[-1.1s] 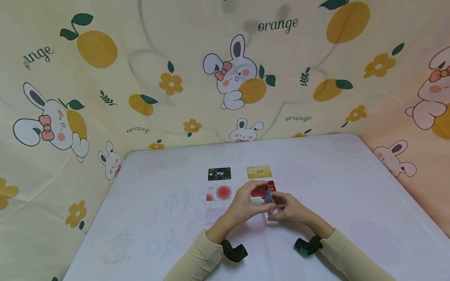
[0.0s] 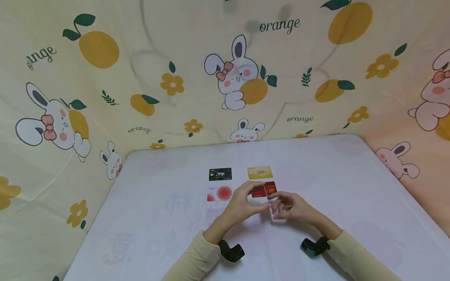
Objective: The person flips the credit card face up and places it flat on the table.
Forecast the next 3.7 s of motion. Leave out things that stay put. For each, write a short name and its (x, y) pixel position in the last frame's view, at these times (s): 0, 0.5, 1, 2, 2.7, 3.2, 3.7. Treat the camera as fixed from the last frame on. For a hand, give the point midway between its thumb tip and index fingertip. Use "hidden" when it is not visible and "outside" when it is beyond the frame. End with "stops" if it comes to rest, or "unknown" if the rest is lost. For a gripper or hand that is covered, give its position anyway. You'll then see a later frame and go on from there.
blue VIP card: (269, 198) (270, 200) (271, 202) (271, 209) (269, 212) stops
left hand: (272, 194) (271, 196) (269, 200) (264, 209) (262, 213) stops
right hand: (275, 208) (278, 207) (282, 209) (287, 211) stops

